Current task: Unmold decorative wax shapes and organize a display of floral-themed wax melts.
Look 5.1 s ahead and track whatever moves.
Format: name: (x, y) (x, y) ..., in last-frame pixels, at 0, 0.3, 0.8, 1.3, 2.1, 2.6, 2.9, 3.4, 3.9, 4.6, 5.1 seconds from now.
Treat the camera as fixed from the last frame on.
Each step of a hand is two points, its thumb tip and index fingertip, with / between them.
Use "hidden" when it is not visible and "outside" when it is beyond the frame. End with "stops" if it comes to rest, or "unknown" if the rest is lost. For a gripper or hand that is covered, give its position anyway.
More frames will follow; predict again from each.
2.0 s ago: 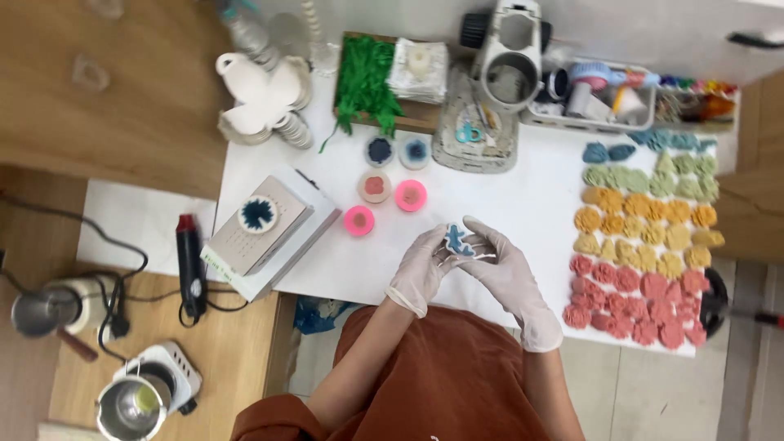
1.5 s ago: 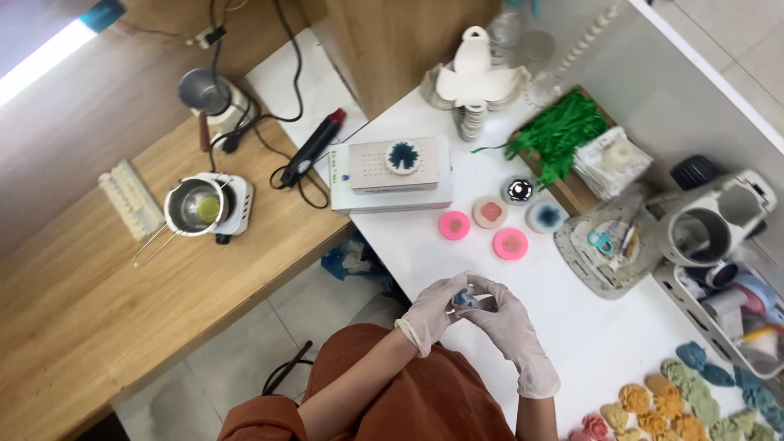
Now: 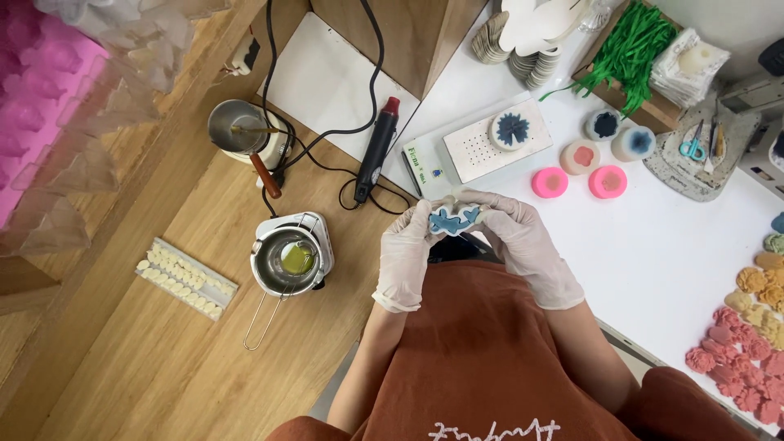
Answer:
small white silicone mold: (453, 219) (455, 206) (425, 201) (361, 199) (313, 205) (324, 197) (317, 199) (299, 221) (253, 272) (281, 246) (284, 241)
blue wax shape: (452, 220) (455, 200) (422, 196) (337, 207) (270, 214) (282, 211) (280, 208) (215, 122) (201, 126) (180, 132) (180, 132)
left hand: (423, 201)/(438, 203) (427, 188)/(439, 190) (399, 182)/(417, 188) (329, 198)/(347, 195) (289, 203)/(305, 205) (300, 195)/(319, 195) (297, 198)/(315, 197) (278, 232)/(291, 225) (233, 287)/(248, 276) (260, 260)/(271, 252) (261, 254)/(275, 246)
right hand: (488, 210)/(464, 196) (486, 203)/(470, 182) (451, 207)/(432, 194) (386, 165)/(380, 160) (310, 218)/(283, 191) (328, 200)/(316, 186) (314, 185)/(303, 174) (240, 89)/(241, 96) (360, 245)/(350, 232) (356, 222)/(352, 221) (230, 111)/(224, 100)

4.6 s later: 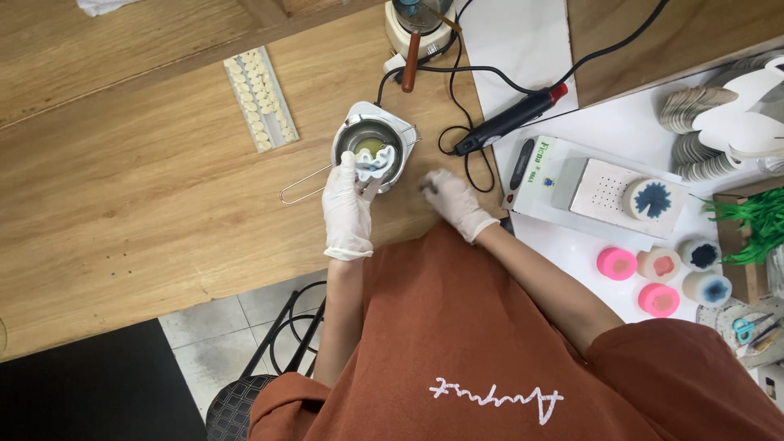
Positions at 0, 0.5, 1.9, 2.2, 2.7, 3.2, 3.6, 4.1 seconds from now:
small white silicone mold: (374, 162) (380, 160) (450, 115) (439, 119) (365, 116) (268, 153) (269, 219) (288, 233)
blue wax shape: (408, 5) (408, 5) (408, 5) (408, 5) (408, 5) (408, 5) (408, 5) (488, 90)
small saucepan with wooden handle: (420, 12) (420, 12) (420, 12) (420, 12) (420, 12) (420, 12) (445, 3) (498, 102)
left hand: (344, 157)/(355, 158) (350, 154)/(365, 156) (456, 154)/(463, 135) (443, 152)/(430, 133) (343, 132)/(343, 123) (246, 169)/(248, 160) (247, 223)/(257, 221) (239, 127)/(225, 125)
right hand: (425, 191)/(422, 186) (427, 13)/outside (466, 124)/(447, 121) (459, 129)/(448, 126) (462, 13)/(444, 18) (416, 31)/(434, 35) (444, 52)/(437, 59) (510, 175)/(493, 185)

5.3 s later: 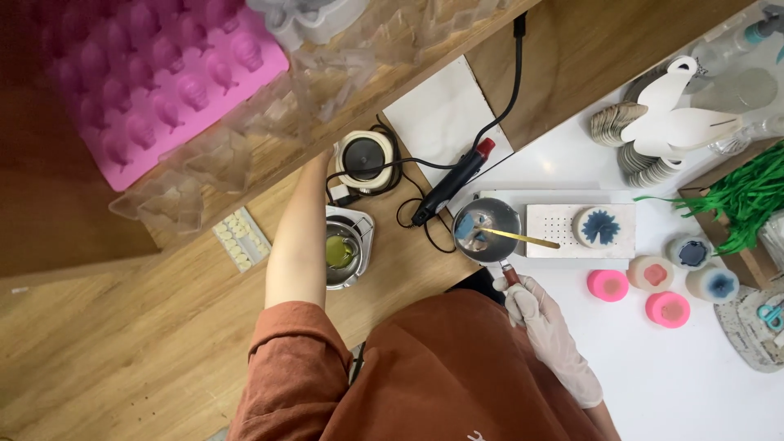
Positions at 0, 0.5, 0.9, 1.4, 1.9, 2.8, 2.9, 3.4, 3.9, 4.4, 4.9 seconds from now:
blue wax shape: (464, 228) (509, 213) (544, 227) (564, 244) (477, 210) (347, 160) (345, 157) (346, 147) (338, 141) (380, 166) hidden
small saucepan with wooden handle: (486, 230) (527, 224) (557, 238) (570, 248) (544, 269) (357, 154) (354, 151) (359, 141) (351, 133) (376, 186) (376, 186)
left hand: (339, 110)/(330, 102) (334, 99)/(328, 100) (331, 123)/(325, 125) (356, 147)/(351, 146) (518, 271)/(513, 260) (387, 262)/(405, 246) (390, 230)/(405, 215) (378, 168)/(386, 160) (388, 170)/(394, 172) (470, 290)/(485, 291) (559, 398)/(564, 381)
right hand: (518, 288)/(497, 288) (535, 300)/(514, 296) (556, 313)/(535, 309) (553, 316)/(533, 307) (537, 321)/(516, 311) (395, 165)/(386, 173) (392, 160)/(384, 170) (393, 167)/(394, 172) (389, 164)/(395, 170) (477, 298)/(471, 281) outside

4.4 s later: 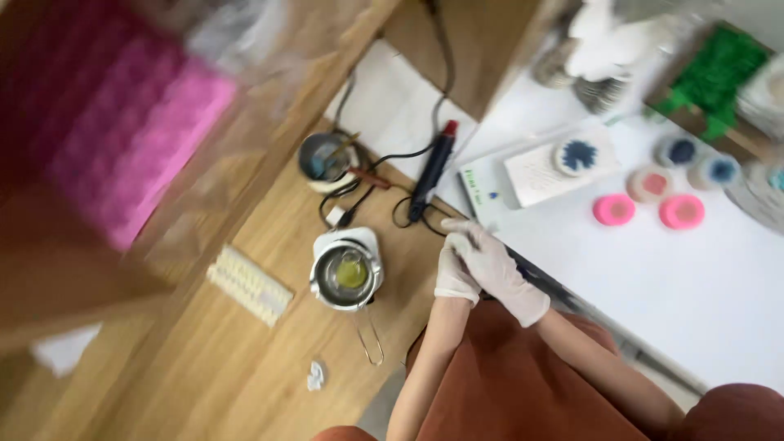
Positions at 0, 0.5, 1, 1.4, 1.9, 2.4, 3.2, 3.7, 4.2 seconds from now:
left hand: (460, 241)/(473, 236) (580, 298)/(582, 282) (689, 410)/(682, 397) outside/(753, 431) outside outside outside outside outside
right hand: (456, 239)/(447, 227) (688, 377)/(681, 350) outside outside outside outside outside outside outside

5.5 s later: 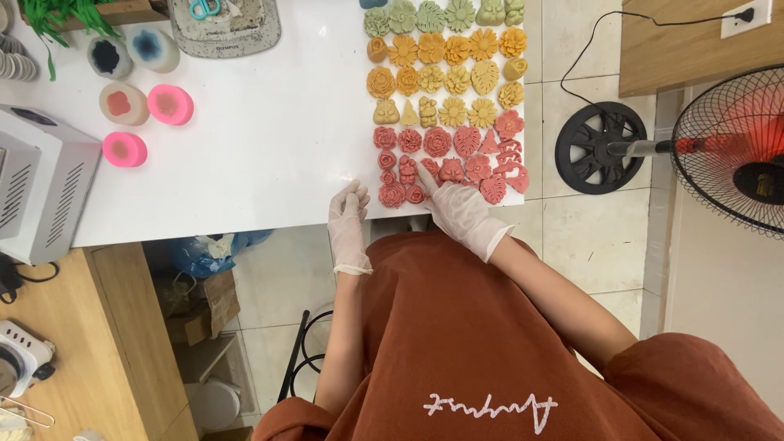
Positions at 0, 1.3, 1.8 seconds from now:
left hand: (351, 194)/(357, 184) (385, 181)/(369, 147) (392, 180)/(371, 134)
right hand: (424, 203)/(424, 163) (411, 212)/(422, 169) (402, 202)/(421, 162)

